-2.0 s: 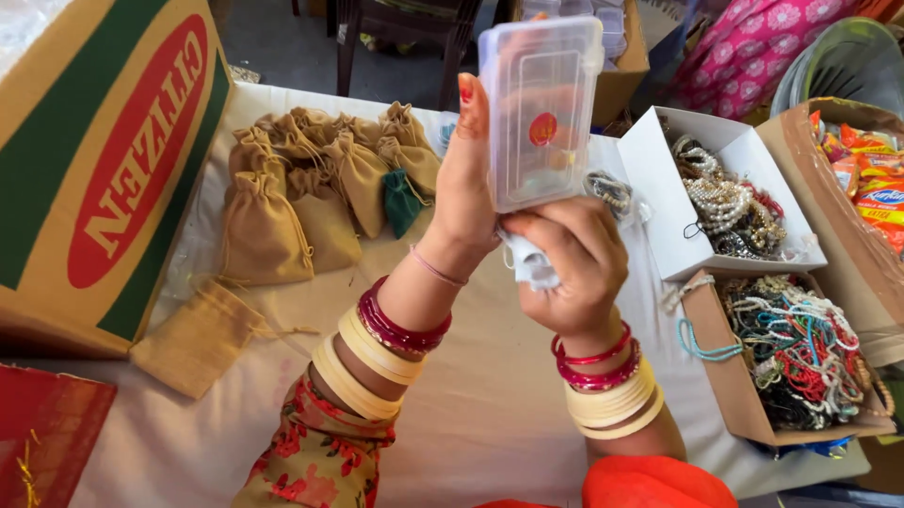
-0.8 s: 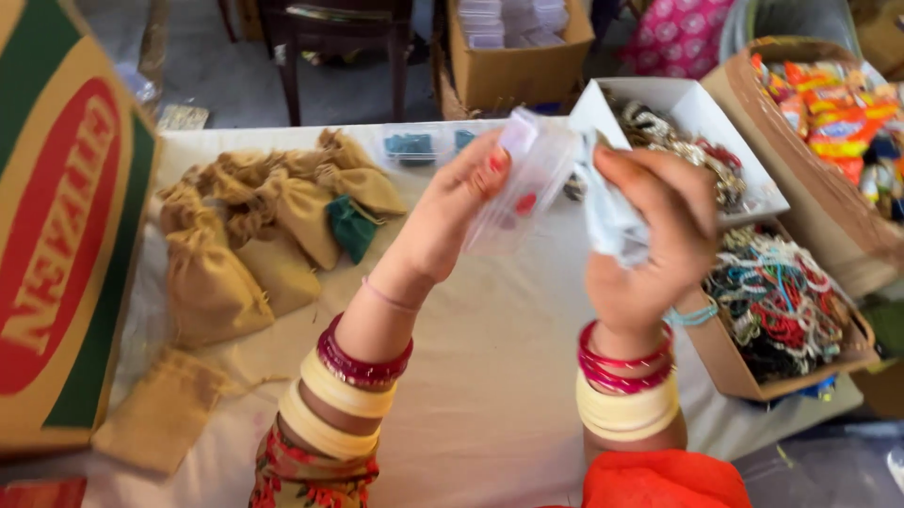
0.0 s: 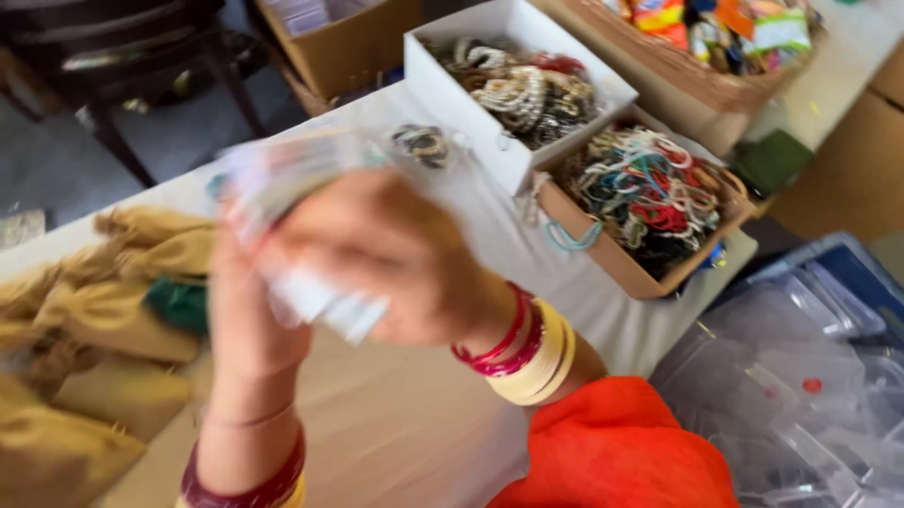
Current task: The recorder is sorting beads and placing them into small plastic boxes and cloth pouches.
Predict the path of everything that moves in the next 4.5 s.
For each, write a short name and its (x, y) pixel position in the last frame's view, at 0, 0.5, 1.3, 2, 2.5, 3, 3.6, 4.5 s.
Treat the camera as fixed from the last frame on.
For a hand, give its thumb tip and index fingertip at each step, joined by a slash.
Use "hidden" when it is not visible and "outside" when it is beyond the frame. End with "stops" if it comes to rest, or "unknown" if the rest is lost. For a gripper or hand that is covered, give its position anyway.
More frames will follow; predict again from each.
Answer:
clear plastic box with red sticker: (290, 190) (295, 190) (238, 179) (225, 173) (227, 169) (262, 176) (160, 151) (309, 198)
pale blue wiping cloth: (325, 294) (392, 212) (333, 261) (324, 328) (300, 305) (345, 176) (309, 317) (365, 193)
left hand: (255, 212)/(290, 162) (225, 198)/(244, 133) (140, 169)/(228, 124) (96, 170)/(173, 96) (135, 176)/(167, 83) (253, 196)/(245, 115) (174, 165)/(110, 108) (265, 170)/(291, 120)
right hand: (316, 260)/(291, 225) (361, 196)/(339, 171) (324, 239)/(286, 224) (322, 311)/(283, 304) (288, 279)/(254, 265) (318, 174)/(322, 140) (300, 298)/(271, 279) (350, 204)/(327, 179)

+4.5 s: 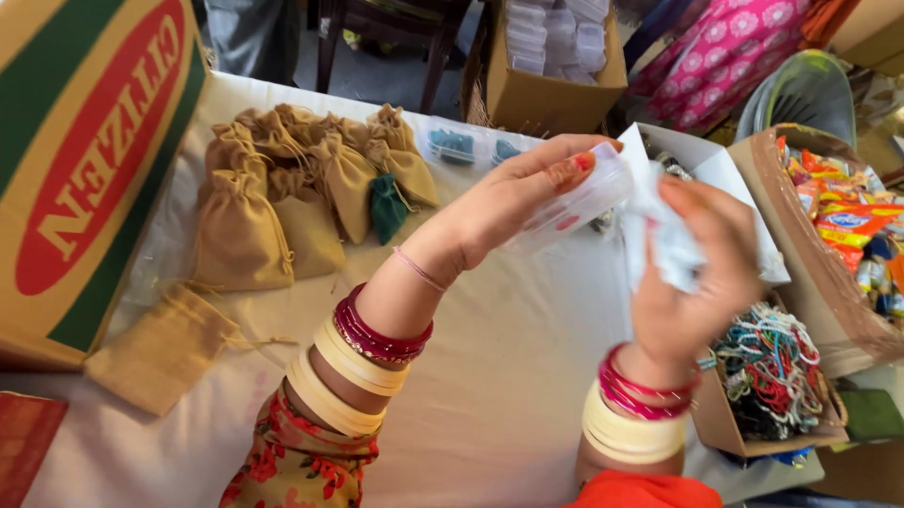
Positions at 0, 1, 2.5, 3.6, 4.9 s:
clear plastic box with red sticker: (576, 200) (553, 149) (557, 184) (554, 204) (525, 135)
pale blue wiping cloth: (661, 226) (521, 251) (599, 258) (605, 226) (547, 229)
left hand: (574, 165)/(605, 145) (532, 117)/(566, 109) (553, 149)/(546, 94) (547, 158)/(609, 129) (477, 90)/(519, 37)
right hand: (637, 226)/(644, 200) (515, 233)/(510, 210) (586, 245)/(577, 223) (596, 215)/(598, 188) (547, 221)/(531, 185)

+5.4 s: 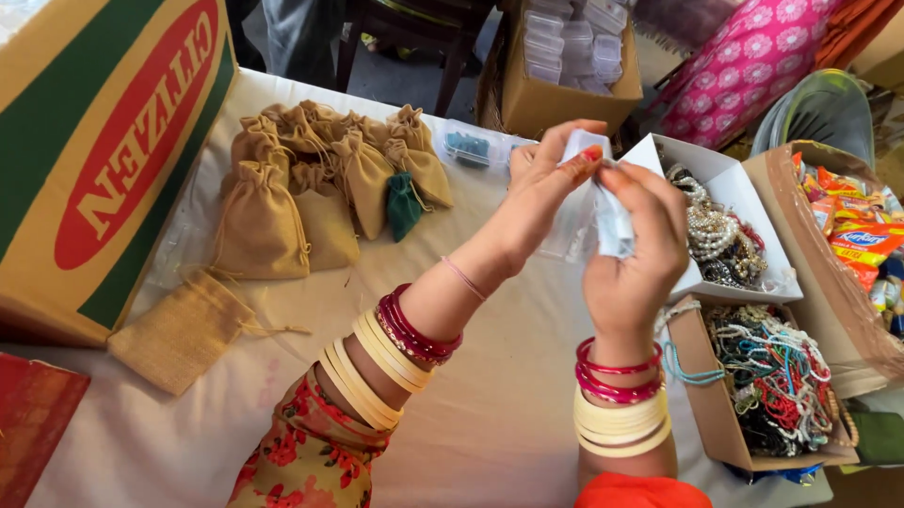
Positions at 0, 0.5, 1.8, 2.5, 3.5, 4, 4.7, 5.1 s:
clear plastic box with red sticker: (576, 198) (515, 148) (540, 133) (554, 183) (561, 174) (578, 203) (489, 288) (489, 288)
pale blue wiping cloth: (612, 219) (543, 217) (548, 232) (580, 190) (577, 219) (605, 229) (583, 315) (616, 276)
left hand: (590, 158)/(593, 124) (480, 87)/(492, 92) (524, 95)/(541, 47) (570, 142)/(598, 114) (545, 119)/(599, 115) (594, 165)/(626, 148) (557, 138)/(580, 122) (555, 261)/(546, 222)
right hand: (610, 209)/(608, 179) (532, 213)/(525, 203) (554, 221)/(544, 190) (582, 215)/(573, 167) (591, 231)/(581, 185) (593, 217)/(602, 194) (574, 310)/(562, 283) (616, 268)/(619, 253)

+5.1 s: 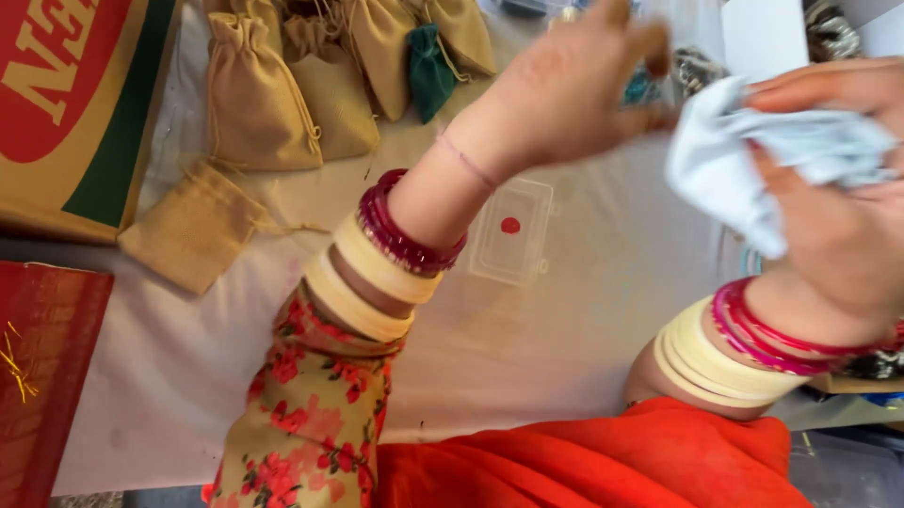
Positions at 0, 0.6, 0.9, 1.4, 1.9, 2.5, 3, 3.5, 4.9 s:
clear plastic box with red sticker: (510, 231) (586, 152) (571, 50) outside (651, 27) (691, 63) (640, 6) (622, 47) (557, 162)
pale blue wiping cloth: (756, 158) (714, 153) (593, 151) (668, 88) (586, 164) (547, 188) (727, 264) (673, 178) (659, 179)
dark green drawstring pouch: (429, 72) (429, 72) (429, 72) (429, 72) (429, 72) (429, 72) (429, 72) (429, 72) (450, 70)
left hand: (654, 137)/(649, 76) (570, 243)/(639, 56) (532, 1)/outside outside outside (684, 160)/outside (597, 44)/outside outside (430, 37)/(414, 5)
right hand: (757, 146)/(770, 121) (732, 129)/(759, 88) (627, 150)/(629, 109) (698, 115)/(712, 43) (602, 137)/(618, 115) (589, 173)/(583, 126) (798, 285)/(761, 282) (635, 163)/(649, 147) (653, 173)/(676, 136)

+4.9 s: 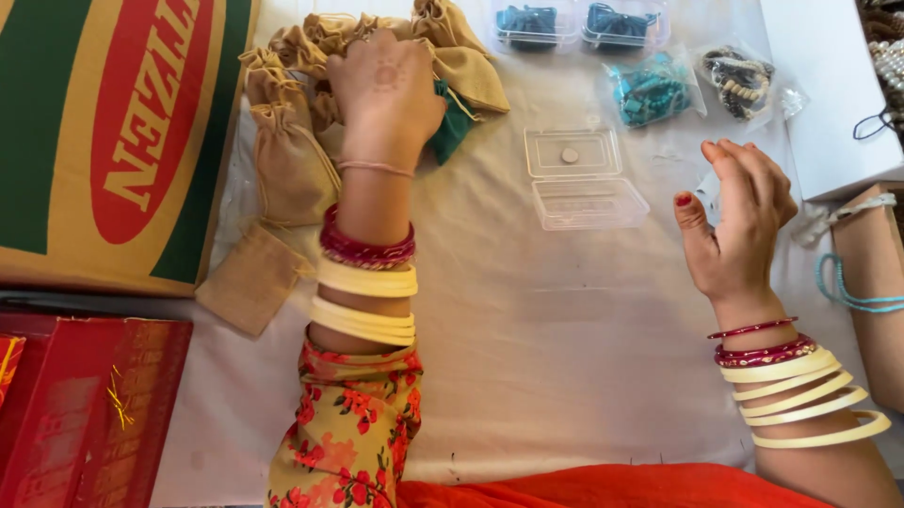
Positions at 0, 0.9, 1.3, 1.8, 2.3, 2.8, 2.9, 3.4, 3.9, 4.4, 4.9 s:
clear plastic box with red sticker: (582, 179) (582, 179) (582, 179) (582, 179) (582, 179) (582, 179) (583, 197) (627, 211) (606, 234) (605, 234) (620, 224)
pale blue wiping cloth: (709, 195) (764, 197) stops
dark green drawstring pouch: (448, 124) (640, 182) (614, 237) (619, 237) (622, 228) (603, 233) (595, 235) (608, 235) (603, 228) (601, 232) (621, 225)
left hand: (431, 95)/(413, 71) (620, 193)/(644, 168) (596, 251)/(634, 197) (613, 229)/(652, 204) (593, 235)/(615, 131) (579, 217)/(555, 123) (581, 216)/(541, 127) (597, 240)/(611, 124) (575, 230)/(594, 194) (568, 260)/(563, 228) (579, 250)/(582, 221)
right hand: (677, 198)/(710, 151) (655, 236)/(658, 222) (628, 268)/(630, 217) (640, 229)/(641, 225) (637, 237)/(649, 209) (622, 241)/(607, 207) (622, 242)/(605, 208) (614, 251)/(615, 212) (605, 243)/(635, 199) (622, 284)/(615, 230) (635, 271)/(630, 219)

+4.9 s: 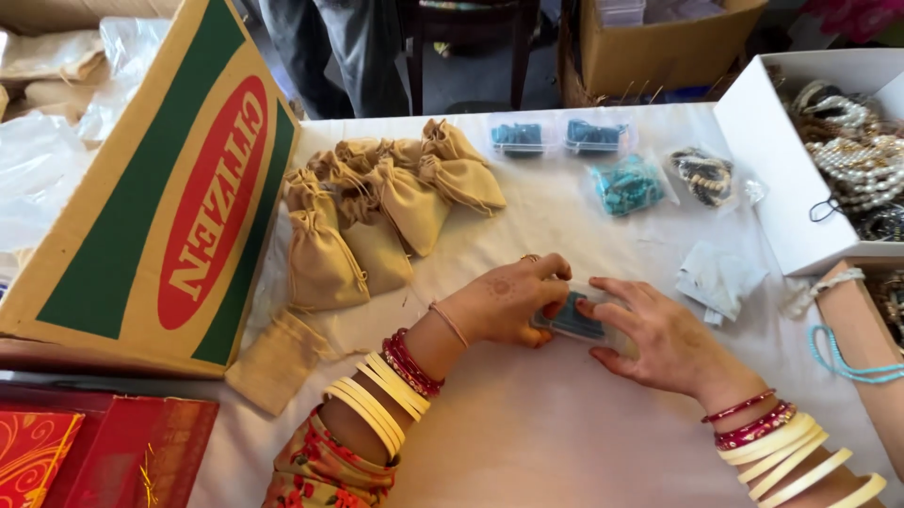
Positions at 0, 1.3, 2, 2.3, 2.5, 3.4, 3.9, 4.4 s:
clear plastic box with red sticker: (579, 313) (563, 106) (548, 112) stops
dark green drawstring pouch: (576, 315) (560, 113) (548, 117) stops
left hand: (545, 339)/(543, 312) (536, 253)/(522, 249) (536, 258)/(523, 253) (531, 254)/(520, 246) (523, 240)/(512, 233) (525, 251)/(517, 244) (677, 432)/(676, 400) unknown
right hand: (597, 355)/(585, 309) (588, 135)/(573, 82) (572, 144)/(562, 96) (566, 196)/(573, 157) (644, 272)/(654, 239) outside outside (856, 383)/(891, 345)

